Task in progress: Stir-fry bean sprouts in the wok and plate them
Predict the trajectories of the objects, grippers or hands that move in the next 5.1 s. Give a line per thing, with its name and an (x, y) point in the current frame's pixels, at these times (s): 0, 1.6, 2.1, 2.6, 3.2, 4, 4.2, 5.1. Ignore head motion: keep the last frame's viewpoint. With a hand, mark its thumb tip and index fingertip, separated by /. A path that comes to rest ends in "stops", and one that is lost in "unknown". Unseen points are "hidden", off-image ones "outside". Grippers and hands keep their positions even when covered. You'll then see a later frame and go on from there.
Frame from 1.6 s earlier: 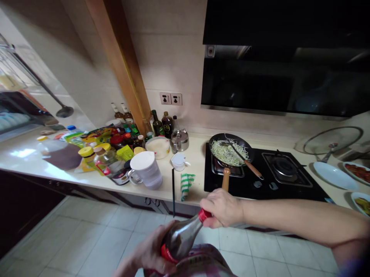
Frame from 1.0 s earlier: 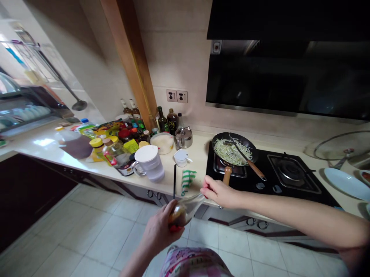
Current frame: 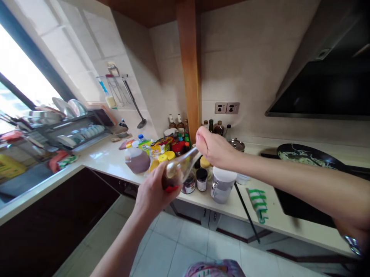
glass bottle with red cap: (180, 169) hidden (193, 133) stops
black wok with wooden handle: (309, 160) (309, 160) (309, 160) (309, 160) (309, 166) (305, 164) (304, 164) (300, 166)
spatula with wooden handle: (339, 179) (339, 179) (339, 179) (339, 179) (329, 180) outside outside (345, 166)
bean sprouts: (304, 159) (304, 159) (304, 159) (304, 159) (304, 159) (309, 163) (308, 163) (306, 167)
right hand: (195, 137)/(195, 142) (187, 127)/(190, 126) (272, 179)/(271, 181) outside (363, 203)/(344, 195) outside outside outside/(369, 176)

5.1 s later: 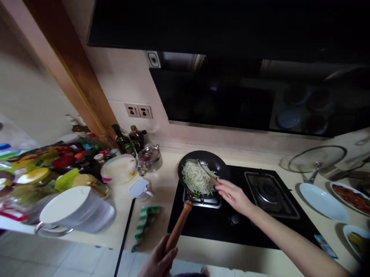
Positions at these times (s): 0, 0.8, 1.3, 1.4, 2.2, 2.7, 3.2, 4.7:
spatula with wooden handle: (212, 178) (230, 173) (226, 162) (225, 165) (219, 194) (211, 187) (209, 194) (231, 181)
right hand: (223, 192)/(217, 190) (239, 168)/(236, 171) (235, 154)/(236, 157) (235, 159)/(235, 161) (228, 209)/(221, 206) (221, 212)/(214, 211) (225, 222)/(216, 220) (235, 191)/(229, 189)

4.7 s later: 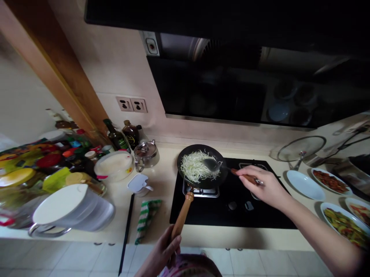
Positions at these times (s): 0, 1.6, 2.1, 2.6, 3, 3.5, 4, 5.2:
spatula with wooden handle: (230, 170) (216, 189) stops
chili flake jar with white label: hidden (58, 208) (58, 208) (58, 208) (58, 208) (55, 208) outside (166, 178)
black jar lid: hidden (50, 202) (50, 202) (50, 202) (50, 202) (56, 203) outside (177, 171)
left hand: (180, 232)/(178, 226) (39, 267)/(55, 259) outside outside (12, 227)/(8, 205) (11, 222)/(6, 207) outside (165, 187)/(166, 168)

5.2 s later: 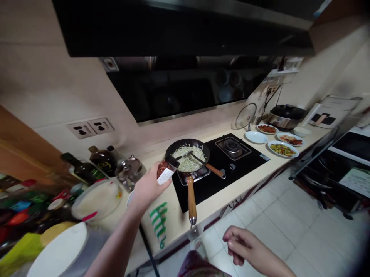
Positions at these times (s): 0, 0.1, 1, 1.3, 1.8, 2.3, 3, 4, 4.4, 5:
chili flake jar with white label: (166, 172) (171, 159) (176, 155) (175, 156) (176, 154) (174, 155) (189, 162) (196, 164) (191, 163) (177, 156)
black jar lid: (172, 162) (177, 154) (180, 151) (180, 152) (181, 150) (178, 151) (188, 153) (198, 146) (193, 142) (210, 143)
left hand: (169, 176)/(163, 163) (171, 167)/(166, 156) (175, 159)/(172, 153) (174, 159)/(171, 152) (176, 158)/(172, 150) (177, 160)/(171, 151) (196, 164)/(183, 153) (203, 165)/(195, 152) (197, 165)/(189, 153) (181, 161)/(175, 151)
right hand: (226, 238)/(226, 243) (230, 224)/(230, 232) (227, 184)/(227, 193) (226, 179)/(226, 188) (228, 174)/(226, 182) (225, 167)/(224, 174) (205, 139)/(198, 142) (202, 150)/(189, 145) (195, 144)/(183, 139) (212, 141)/(208, 141)

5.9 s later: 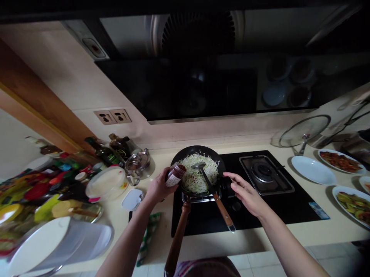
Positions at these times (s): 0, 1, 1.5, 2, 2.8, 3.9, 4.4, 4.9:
chili flake jar with white label: (175, 176) (174, 175) (175, 179) (177, 179) (166, 185) outside outside outside
black jar lid: (226, 182) (227, 182) (223, 183) (187, 167) (199, 163) outside outside outside
left hand: (175, 183)/(172, 169) (174, 185)/(171, 171) (175, 186)/(172, 172) (177, 188)/(175, 172) (172, 187)/(170, 172) outside/(163, 242) outside (3, 269)/outside
right hand: (230, 182)/(223, 175) (231, 183)/(225, 176) (225, 181)/(219, 171) (188, 170)/(182, 158) (195, 164)/(192, 156) outside/(134, 252) outside (126, 247)/(133, 239)

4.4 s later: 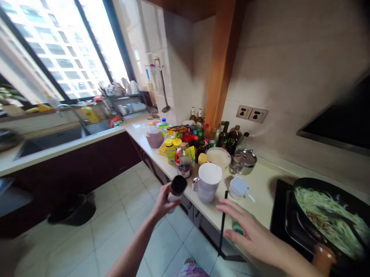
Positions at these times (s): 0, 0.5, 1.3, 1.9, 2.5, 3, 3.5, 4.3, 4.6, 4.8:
chili flake jar with white label: (176, 192) (173, 162) (177, 163) stops
black jar lid: (179, 185) (172, 158) stops
small white salt container with flip lid: (238, 188) (238, 188) (241, 186) (251, 198) (265, 207) (267, 204) (262, 199) (243, 188) (238, 182) (239, 180)
small white plastic spoon: (251, 197) (251, 197) (253, 193) (266, 203) (279, 216) (286, 215) (366, 232) (254, 191) stops
left hand: (179, 200)/(174, 185) (177, 168)/(171, 165) (243, 193)/(238, 180) (245, 191)/(247, 187) (258, 197)/(260, 194) (261, 195)/(263, 192) (258, 191)/(257, 188) (239, 179)/(239, 180) (238, 176)/(235, 174) (241, 185)/(238, 175)
right hand: (225, 234)/(216, 208) (252, 223)/(250, 221) (256, 193)/(254, 196) (274, 205)/(271, 210) (289, 217)/(291, 229) (303, 220)/(303, 231) outside (258, 193)/(253, 196) (295, 213)/(292, 205) outside

